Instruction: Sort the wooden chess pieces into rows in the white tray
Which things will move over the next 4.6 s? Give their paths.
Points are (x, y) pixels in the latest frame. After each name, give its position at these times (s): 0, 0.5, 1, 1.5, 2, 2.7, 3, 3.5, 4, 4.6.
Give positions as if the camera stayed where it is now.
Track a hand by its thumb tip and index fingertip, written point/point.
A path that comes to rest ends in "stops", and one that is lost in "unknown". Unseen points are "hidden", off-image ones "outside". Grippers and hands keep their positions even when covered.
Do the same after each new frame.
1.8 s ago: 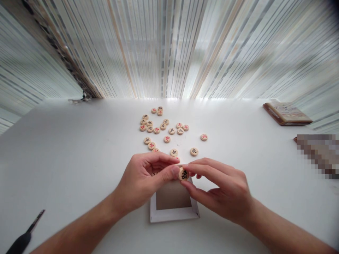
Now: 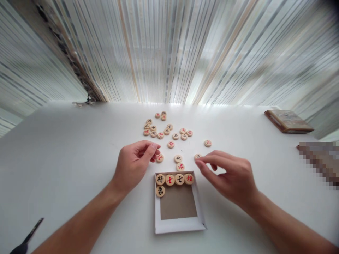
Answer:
wooden chess piece with black elephant character: (164, 114) (164, 114) (164, 114) (164, 114) (164, 114) (164, 115) (188, 123) (197, 169) (195, 175) (197, 176)
left hand: (158, 144)/(160, 150) (150, 139)/(150, 139) (153, 142)/(152, 143) (142, 138)/(142, 137) (144, 141)/(146, 139) (144, 139)/(147, 139) (153, 141)/(155, 141) (195, 172)/(193, 163) (199, 182)/(197, 169) (201, 178)/(203, 176)
right hand: (199, 162)/(198, 166) (205, 147)/(202, 149) (202, 147)/(202, 154) (198, 143)/(196, 147) (173, 113)/(173, 114) (161, 112)/(163, 110) (183, 118)/(184, 123) (197, 168)/(191, 158) (200, 182)/(197, 172) (194, 187)/(192, 182)

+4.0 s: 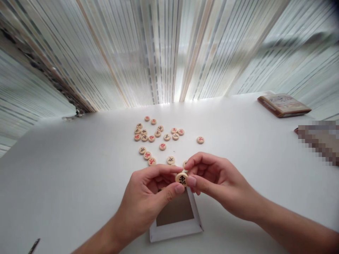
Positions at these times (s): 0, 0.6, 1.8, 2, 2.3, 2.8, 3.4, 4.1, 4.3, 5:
wooden chess piece with black elephant character: (182, 179) (183, 180) (182, 181) (183, 181) (184, 182) (187, 184) (187, 189) stops
left hand: (187, 186)/(185, 172) (188, 182)/(190, 180) (186, 181)/(188, 166) (187, 186)/(188, 164) (190, 192)/(189, 163) (185, 191)/(197, 171) (189, 198)/(199, 177) (187, 198)/(203, 180) (187, 199)/(203, 180) (189, 202)/(205, 184)
right hand: (184, 188)/(185, 175) (180, 193)/(180, 187) (186, 182)/(183, 181) (186, 179)/(183, 179) (186, 180)/(184, 181) (183, 208)/(184, 184) (184, 192)/(190, 195) (187, 223)/(194, 194) (185, 218)/(194, 196) (184, 197)/(194, 199)

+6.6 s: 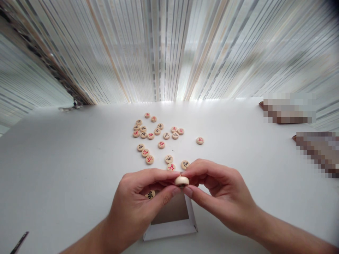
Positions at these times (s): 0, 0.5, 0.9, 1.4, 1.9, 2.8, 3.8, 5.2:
wooden chess piece with black elephant character: (182, 182) (182, 179) (179, 178) (182, 180) (187, 189) (185, 189) (182, 186) (176, 179)
left hand: (177, 189)/(183, 176) (178, 185)/(181, 175) (182, 185)/(184, 173) (183, 189)/(185, 171) (185, 196)/(192, 183) (184, 193)/(193, 180) (180, 190)/(188, 177) (176, 180)/(175, 171)
right hand: (182, 191)/(180, 180) (183, 187)/(178, 176) (185, 189)/(177, 178) (184, 182)/(184, 191) (179, 208)/(186, 192) (185, 215)/(189, 191) (185, 213)/(186, 190) (177, 187)/(171, 178)

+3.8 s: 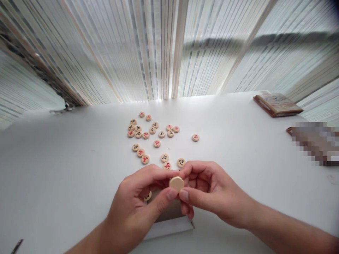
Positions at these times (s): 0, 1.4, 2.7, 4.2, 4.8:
wooden chess piece with black elephant character: (176, 185) (171, 178) (147, 197) stops
left hand: (175, 189)/(182, 176) (170, 179)/(169, 171) (142, 151)/(150, 158) (135, 145)/(139, 143) (144, 152)/(146, 153)
right hand: (177, 212)/(180, 189) (171, 186)/(164, 177) (152, 203)/(146, 205) (189, 143)/(188, 149) (186, 152)/(185, 157)

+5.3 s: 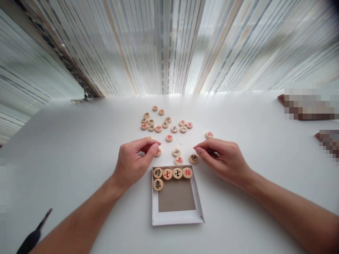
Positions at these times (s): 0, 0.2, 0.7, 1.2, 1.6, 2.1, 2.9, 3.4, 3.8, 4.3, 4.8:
wooden chess piece with red horse character: (182, 123) (182, 123) (182, 123) (182, 123) (182, 123) (182, 123) (182, 123) (182, 123) (179, 123) (170, 153) (172, 154)
left hand: (158, 145)/(160, 146) (158, 145)/(161, 147) (158, 145)/(161, 148) (158, 145)/(161, 148) (158, 144)/(160, 148) (155, 143)/(157, 141) (145, 140)/(149, 137) (146, 139)/(151, 138) (147, 139)/(152, 138) (170, 153)/(175, 151) (172, 156)/(176, 154)
right hand: (199, 149)/(196, 154) (198, 149)/(197, 154) (198, 149)/(197, 154) (197, 150)/(196, 155) (197, 151)/(195, 156) (200, 152)/(193, 153) (201, 148)/(195, 150) (185, 122)/(187, 121) (178, 122)/(181, 123) (168, 154)/(167, 151) (169, 156)/(173, 156)

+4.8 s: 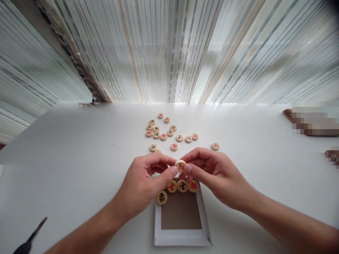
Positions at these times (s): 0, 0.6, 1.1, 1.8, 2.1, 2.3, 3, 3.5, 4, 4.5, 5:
wooden chess piece with red horse character: (180, 166) (182, 169) (182, 166) (189, 172) (185, 172) (183, 169) (190, 174) (186, 176) (186, 176) (185, 172) (184, 171)
left hand: (179, 168)/(183, 166) (183, 171)/(185, 168) (187, 173)/(184, 160) (184, 178)/(191, 166) (186, 180)/(190, 167) (187, 180)/(184, 162) (185, 178)/(193, 169) (186, 175)/(192, 172) (185, 176)/(190, 173) (182, 180)/(185, 171) (180, 177)/(182, 166)
right hand: (179, 170)/(181, 168) (180, 177)/(181, 171) (183, 171)/(176, 156) (179, 188)/(181, 171) (181, 173)/(177, 170) (183, 171)/(174, 161) (178, 190)/(188, 182) (179, 182)/(182, 188) (178, 188)/(179, 184) (180, 191)/(179, 176) (185, 181)/(178, 162)

